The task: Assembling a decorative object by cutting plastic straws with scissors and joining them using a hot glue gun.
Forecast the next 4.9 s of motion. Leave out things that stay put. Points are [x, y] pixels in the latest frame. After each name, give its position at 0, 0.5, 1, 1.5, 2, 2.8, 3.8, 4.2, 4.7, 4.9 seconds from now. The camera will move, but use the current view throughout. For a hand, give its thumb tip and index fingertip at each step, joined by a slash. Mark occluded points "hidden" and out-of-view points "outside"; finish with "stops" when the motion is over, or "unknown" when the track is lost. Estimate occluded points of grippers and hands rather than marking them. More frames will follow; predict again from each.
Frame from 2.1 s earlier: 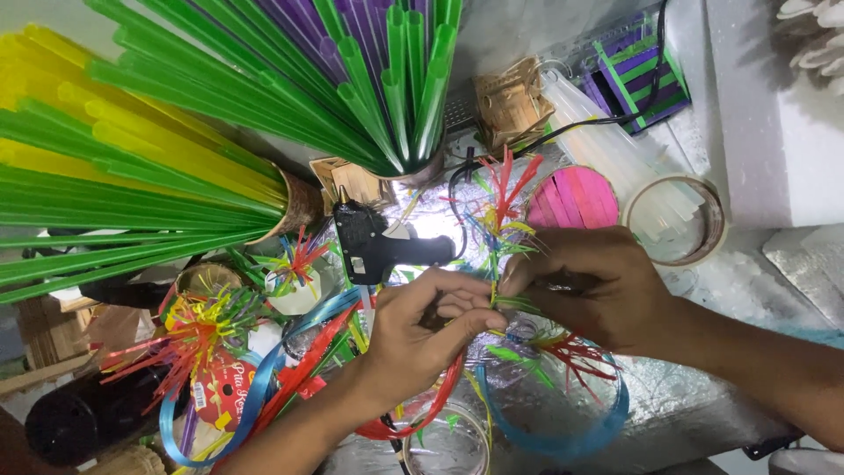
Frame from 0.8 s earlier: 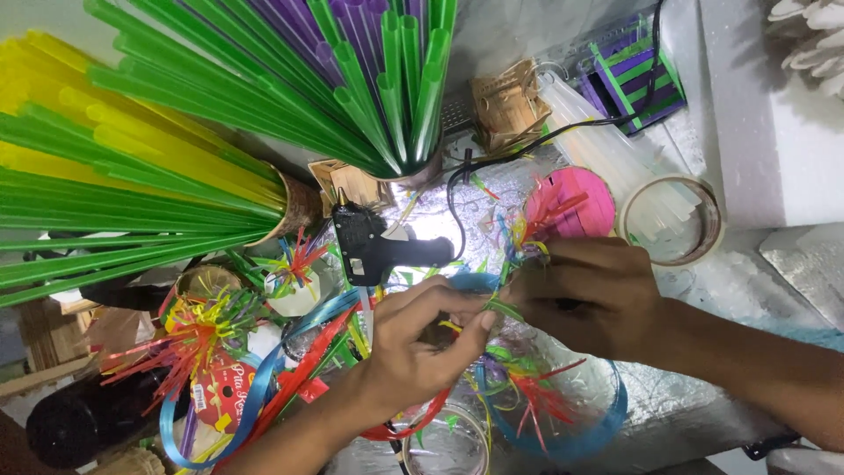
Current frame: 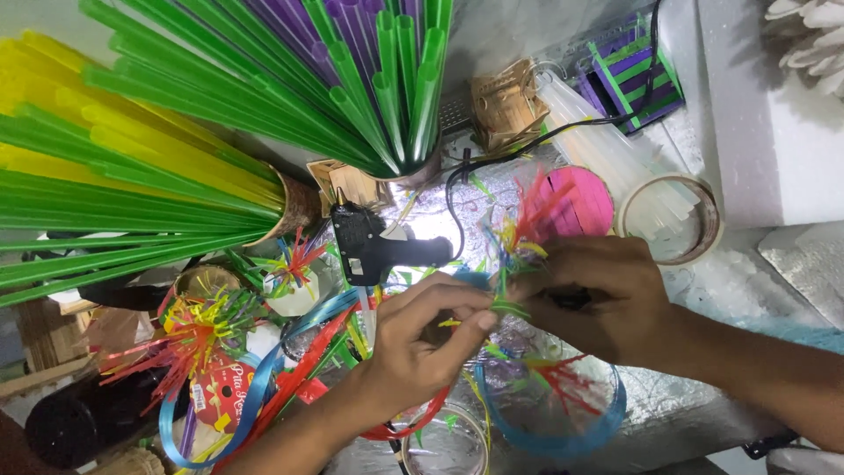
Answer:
straw flower sprig with two red fringed blooms: [512, 293] [509, 287] [497, 269] [481, 251] [488, 257] [497, 260] [497, 252] stops
left hand: [489, 316]/[491, 302] [490, 314]/[488, 306] [475, 298]/[474, 285] [472, 296]/[458, 277] [474, 299]/[470, 284] [469, 301]/[468, 300] [471, 308]/[477, 301] [487, 325]/[472, 302] [474, 313]/[475, 310] [473, 315]/[475, 311]
right hand: [510, 293]/[515, 293] [513, 289]/[541, 295] [526, 268]/[514, 256] [578, 252]/[577, 263] [494, 289]/[497, 280] [494, 291]/[517, 288] [502, 285]/[523, 285] [499, 284]/[519, 288] [495, 286]/[525, 297] [499, 282]/[524, 293]

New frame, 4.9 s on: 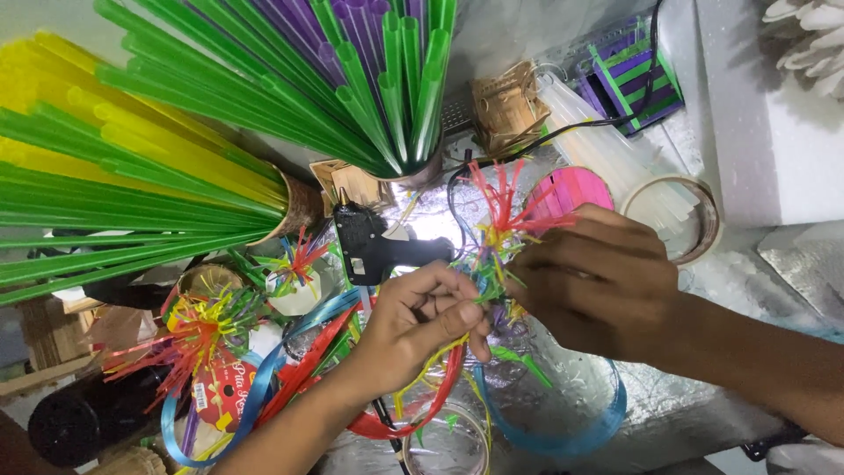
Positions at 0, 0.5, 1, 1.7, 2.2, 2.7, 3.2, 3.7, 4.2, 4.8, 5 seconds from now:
straw flower sprig with two red fringed blooms: [496, 251] [496, 254] [499, 256] [492, 250] [475, 250] [458, 248] [477, 254] [485, 245] [482, 241] [428, 245] [430, 249]
left hand: [475, 314]/[477, 310] [475, 313]/[474, 311] [476, 309]/[478, 306] [471, 304]/[476, 295] [461, 296]/[461, 306] [452, 293]/[452, 288] [477, 298]/[474, 293] [481, 300]/[483, 283] [464, 287]/[468, 278] [432, 273]/[440, 266] [429, 277]/[440, 270]
right hand: [502, 281]/[527, 292] [508, 281]/[519, 280] [504, 293]/[508, 269] [531, 256]/[512, 243] [592, 247]/[583, 256] [527, 287]/[546, 277] [495, 300]/[504, 292] [505, 283]/[503, 282] [528, 245]/[527, 231] [549, 282]/[546, 266] [610, 235]/[594, 225]

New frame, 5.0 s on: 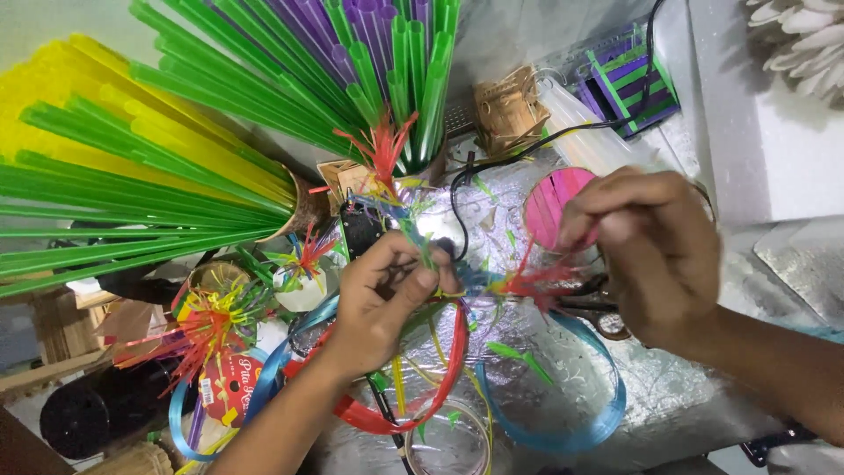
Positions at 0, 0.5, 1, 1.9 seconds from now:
straw flower sprig with two red fringed blooms: [433, 245] [442, 269] [471, 244] [382, 164]
left hand: [432, 273]/[443, 266] [443, 291]/[454, 294] [438, 277]/[434, 258] [467, 300]/[457, 310]
right hand: [606, 230]/[591, 221] [492, 335]/[479, 301] [501, 277]/[496, 279] [459, 178]/[450, 177]

